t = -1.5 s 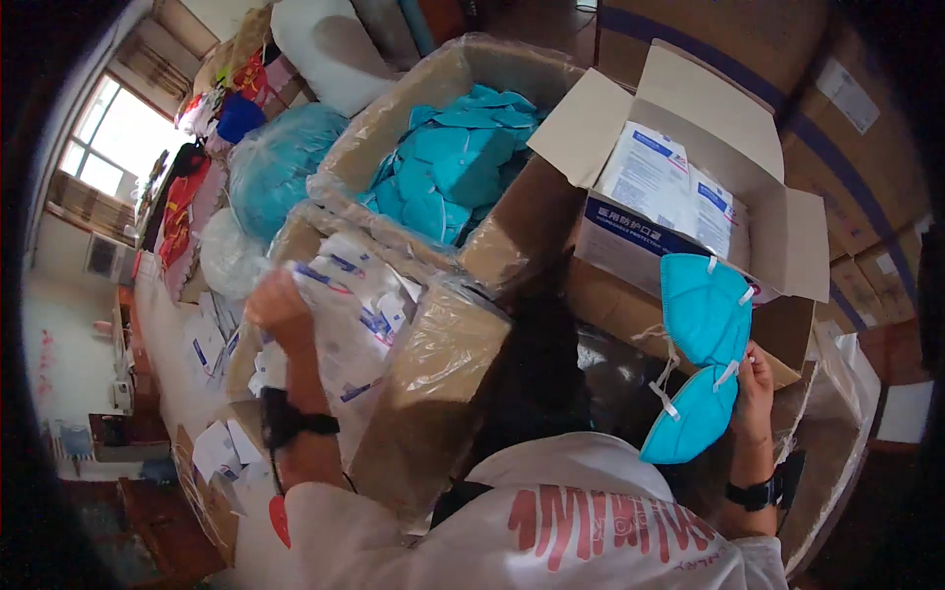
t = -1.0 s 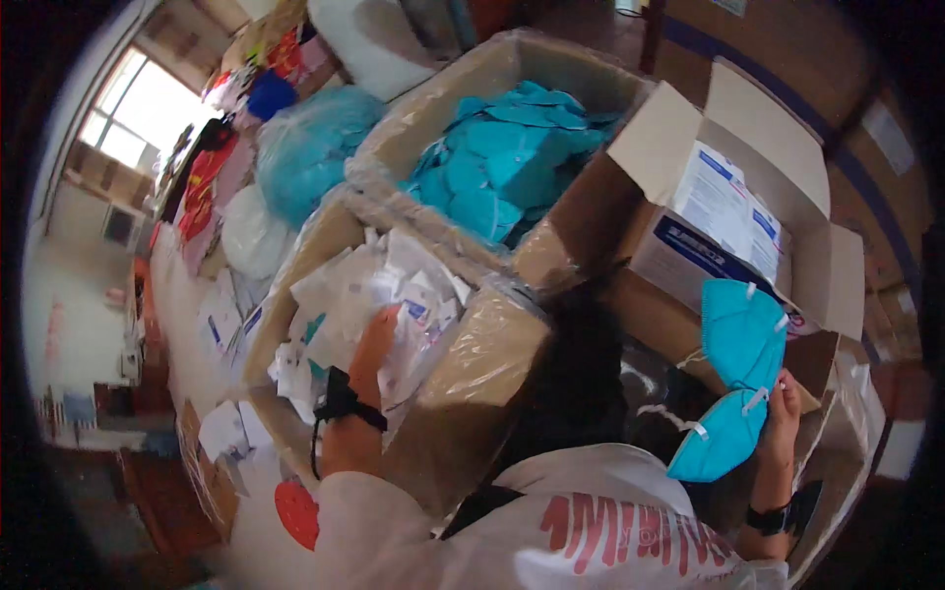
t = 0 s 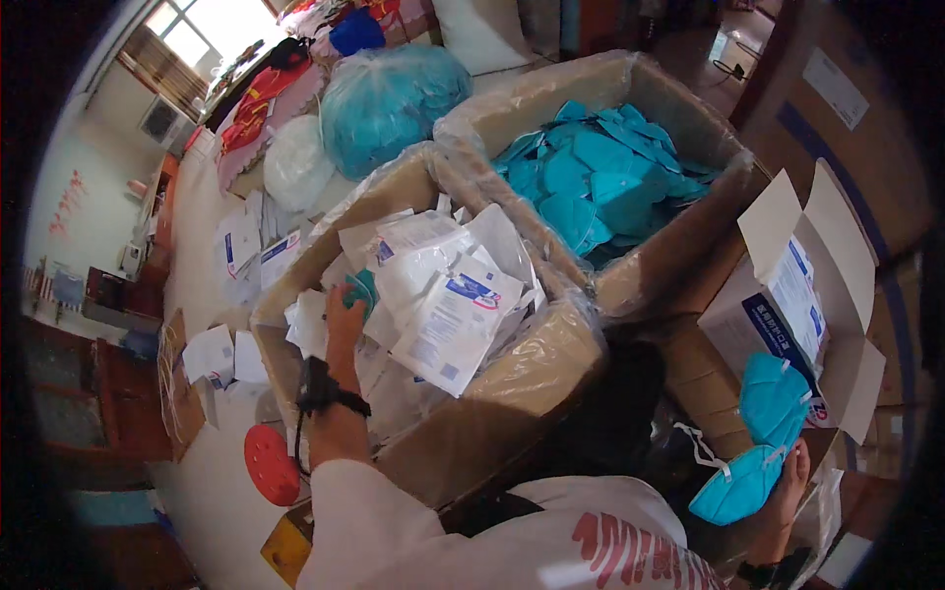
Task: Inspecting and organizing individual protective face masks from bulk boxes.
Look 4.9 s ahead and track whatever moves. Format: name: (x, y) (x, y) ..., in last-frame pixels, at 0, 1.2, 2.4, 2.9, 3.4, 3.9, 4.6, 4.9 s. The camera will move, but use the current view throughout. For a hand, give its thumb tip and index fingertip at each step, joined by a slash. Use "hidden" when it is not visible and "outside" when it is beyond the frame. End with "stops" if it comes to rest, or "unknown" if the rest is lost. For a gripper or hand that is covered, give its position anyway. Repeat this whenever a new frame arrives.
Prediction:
pair of teal face masks: (758, 438) (762, 478) (755, 421) (752, 461) (736, 465) (740, 463) (725, 395) (713, 382)
white elastic mask straps: (700, 447) (703, 486) hidden hidden (724, 501) (733, 475) (743, 436) (737, 435)
left hand: (363, 300)/(347, 284) (733, 245)/(726, 232) (757, 429)/(756, 401) (751, 451)/(750, 434) (736, 462)/(731, 443) (777, 440)/(776, 425) (775, 330)/(748, 335) (757, 319)/(729, 324)
right hand: (795, 448)/(788, 447) (790, 494)/(783, 490) (752, 471)/(750, 454) (772, 475)/(779, 467) (768, 469)/(763, 458) (750, 465)/(744, 458) (743, 483)/(725, 485) (746, 479)/(729, 491)

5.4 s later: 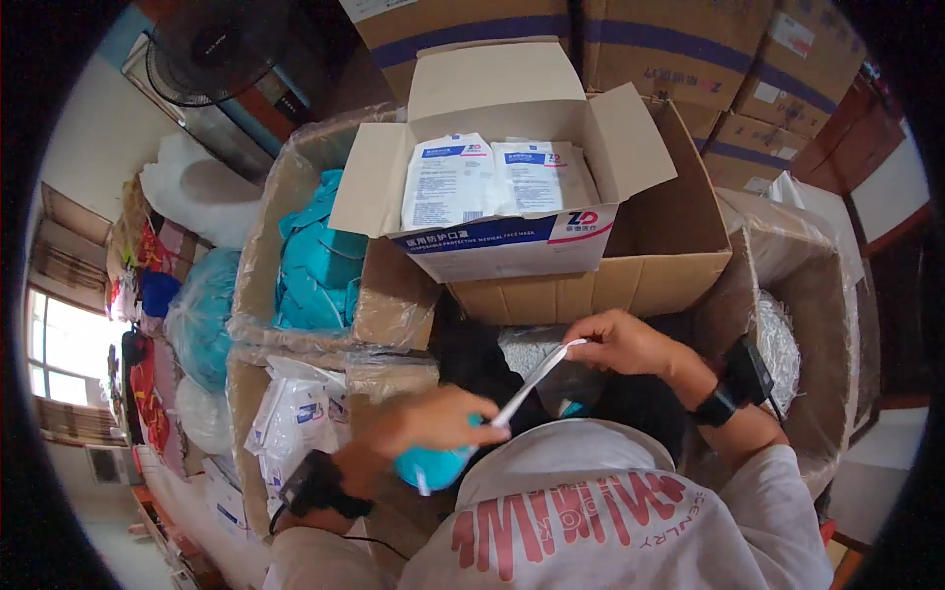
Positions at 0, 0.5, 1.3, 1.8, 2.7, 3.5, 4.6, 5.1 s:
pair of teal face masks: (436, 457) (459, 478) (453, 412) (448, 341) (358, 296) (316, 314) (449, 445) (480, 445)
white elastic mask straps: (532, 383) (505, 442) (468, 339) (429, 224) (276, 160) (306, 213) (512, 417) (576, 447)
left hand: (500, 433)/(491, 422) (508, 446)/(504, 450) (535, 469)/(536, 472) (396, 207)/(414, 256) (239, 171)/(273, 205) (313, 232)/(302, 237) (523, 449)/(524, 432) (551, 470)/(569, 454)
right hand: (570, 357)/(568, 357) (514, 461)/(517, 452) (708, 381)/(714, 398) (542, 273)/(513, 312) (516, 347)/(502, 303) (508, 384)/(518, 401) (545, 452)/(552, 444) (627, 463)/(639, 469)

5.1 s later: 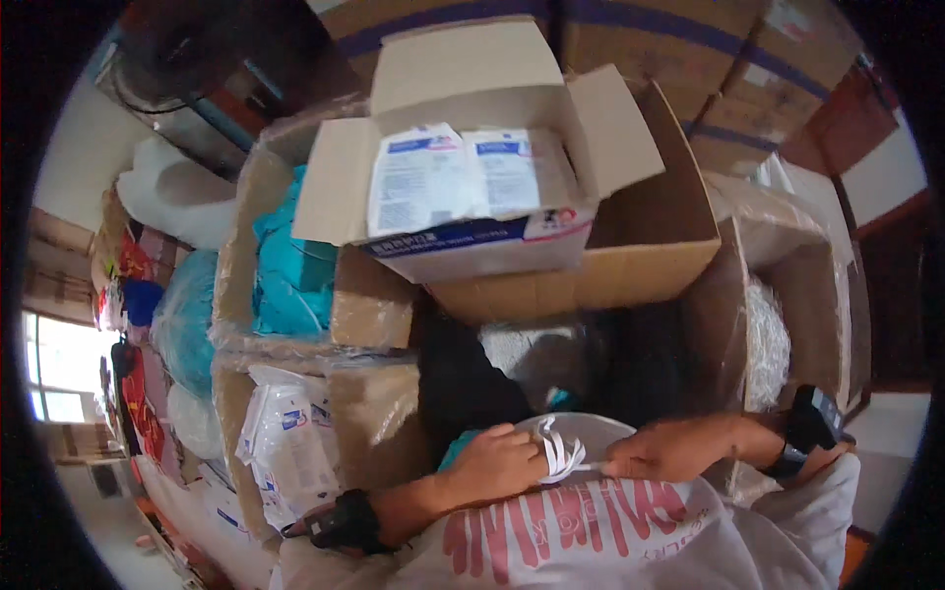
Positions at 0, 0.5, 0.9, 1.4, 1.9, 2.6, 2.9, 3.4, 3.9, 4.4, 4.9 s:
pair of teal face masks: (462, 450) (462, 435) (447, 410) (470, 394) (323, 329) (380, 315) (281, 309) stops
white elastic mask straps: (558, 454) (493, 374) (483, 379) (445, 348) (376, 289) (324, 396) (616, 284) hidden hidden hidden hidden
white and blue mask packet: (418, 178) (418, 178) (418, 178) (418, 178) (418, 178) (418, 178) (418, 178) (418, 178) (438, 178) (454, 168) (443, 133)
white and blue mask packet: (505, 173) (505, 173) (505, 173) (505, 173) (505, 173) (505, 173) (505, 173) (505, 173) (510, 168) (514, 147) hidden
left hand: (533, 475)/(551, 460) (505, 398)/(501, 367) (495, 357)/(483, 338) (420, 288)/(446, 311) (213, 275)/(258, 294) (304, 254)/(344, 267) (218, 340)/(241, 339) (260, 148)/(260, 135) (434, 175)/(401, 161) (436, 166)/(412, 170) (376, 134)/(406, 115)
right hand: (608, 473)/(623, 476) (613, 354)/(604, 367) (528, 346)/(516, 315) (437, 379)/(441, 381) (369, 279)/(360, 295) (333, 456)/(352, 440) (562, 405)/(549, 389) (769, 221)/(764, 213) (518, 220)/(508, 168) (535, 175)/(536, 173) (494, 248)/(439, 181)

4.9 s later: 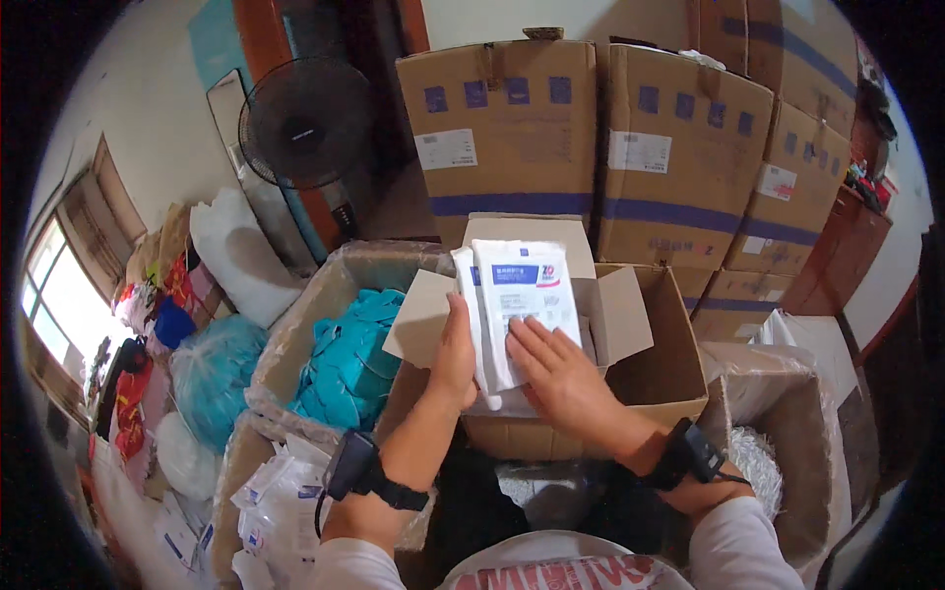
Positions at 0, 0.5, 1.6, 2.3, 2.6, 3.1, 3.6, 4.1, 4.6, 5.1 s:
white and blue mask packet: (520, 310) (505, 387) (495, 537) (435, 475) (454, 488) (443, 484) (434, 509) (431, 499) (267, 495) (301, 506)
pair of teal face masks: hidden hidden hidden (460, 461) (488, 467) (538, 513) (522, 530) (527, 456) (631, 426) (621, 433)
left hand: (479, 300)/(493, 289) (493, 372)/(486, 343) (506, 476)/(507, 481) (416, 414)/(417, 412) (448, 428)/(447, 426) (442, 439)/(442, 436) (454, 455)/(452, 449) (430, 469)/(429, 466) (222, 510)/(218, 516) (353, 552)/(328, 532)
right hand: (536, 388)/(513, 339) (536, 403)/(536, 342) (523, 501)/(530, 491) (532, 508)/(540, 489) (503, 454)/(510, 443) (504, 477)/(506, 464) (484, 495)/(491, 493) (562, 435)/(555, 432) (653, 419)/(643, 415) (646, 427)/(638, 423)

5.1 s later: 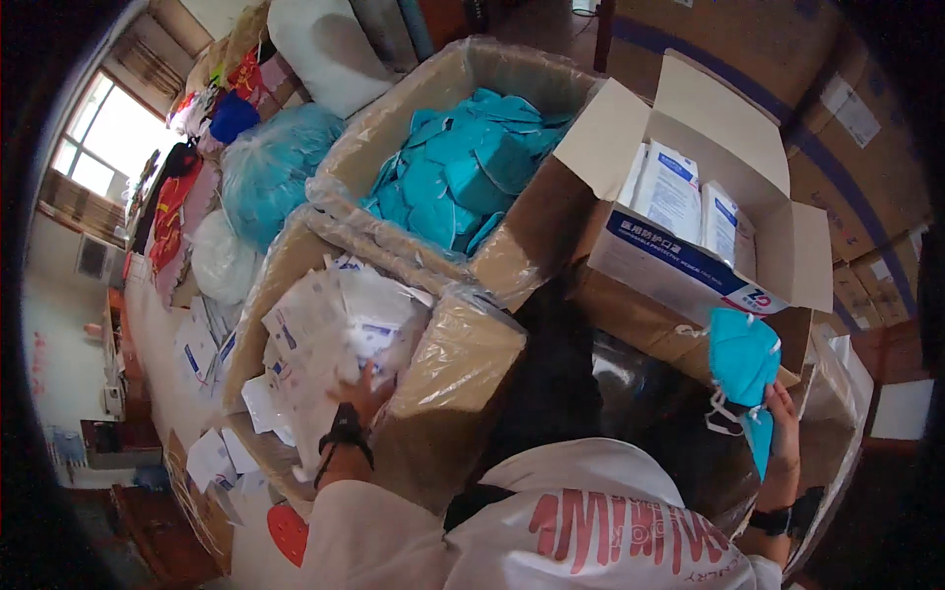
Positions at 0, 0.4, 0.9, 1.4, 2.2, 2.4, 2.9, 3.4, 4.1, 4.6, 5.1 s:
white and blue mask packet: (347, 332) (326, 350) (375, 341) stops
pair of teal face masks: (746, 376) (731, 376) (699, 410) (697, 396) (665, 405) (680, 423) (667, 398) (609, 356) (583, 332) (558, 465) (599, 431)
left hand: (390, 393)/(368, 362) (354, 385)/(340, 372) (680, 381)/(683, 363) (675, 372)/(678, 369) (662, 390)/(653, 381) (671, 405)/(668, 388) (703, 364)/(689, 352) (668, 283)/(639, 292) (634, 268)/(615, 265) (624, 451)/(611, 445) (633, 411)/(628, 398)
right hand: (772, 387)/(763, 375) (755, 388)/(747, 375) (734, 418)/(720, 405) (745, 392)/(744, 380) (714, 413)/(727, 392) (707, 436)/(724, 392) (667, 401)/(672, 399) (708, 407)/(691, 410) (695, 410)/(676, 424) (665, 407)/(657, 403) (635, 425)/(632, 419)

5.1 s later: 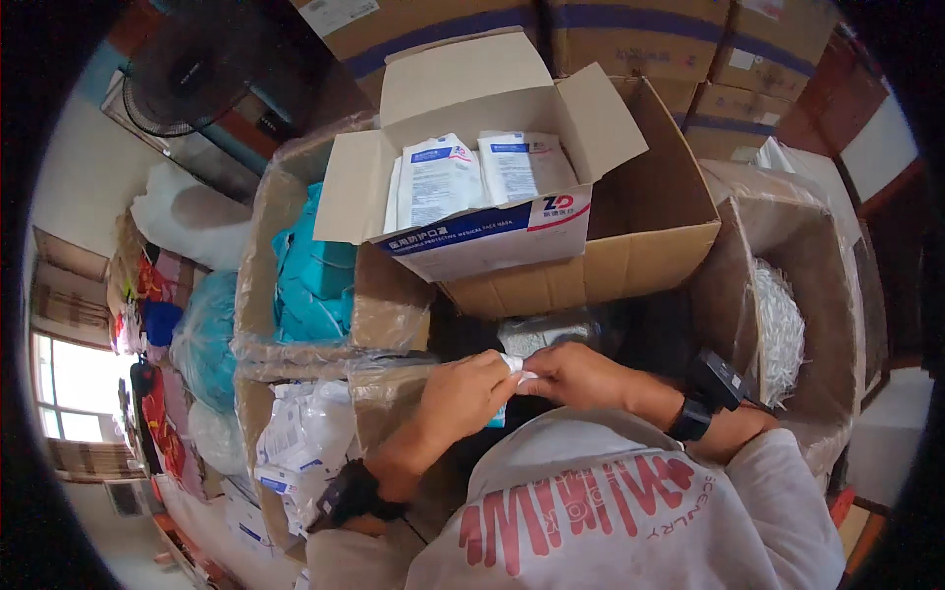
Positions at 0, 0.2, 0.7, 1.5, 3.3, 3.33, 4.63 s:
pair of teal face masks: (496, 414) (488, 452) (514, 452) (488, 457) hidden hidden (533, 456)
left hand: (517, 380)/(511, 370) (527, 413)/(514, 415) (538, 413)/(539, 415) (565, 457)/(555, 468) (562, 427)/(565, 419) (562, 426)/(566, 418) (557, 425)/(559, 435)
right hand: (524, 392)/(527, 385) (534, 418)/(533, 406) (545, 420)/(561, 421) (690, 427)/(705, 432) (571, 416)/(585, 431) (573, 416)/(587, 431) (571, 429)/(571, 416)

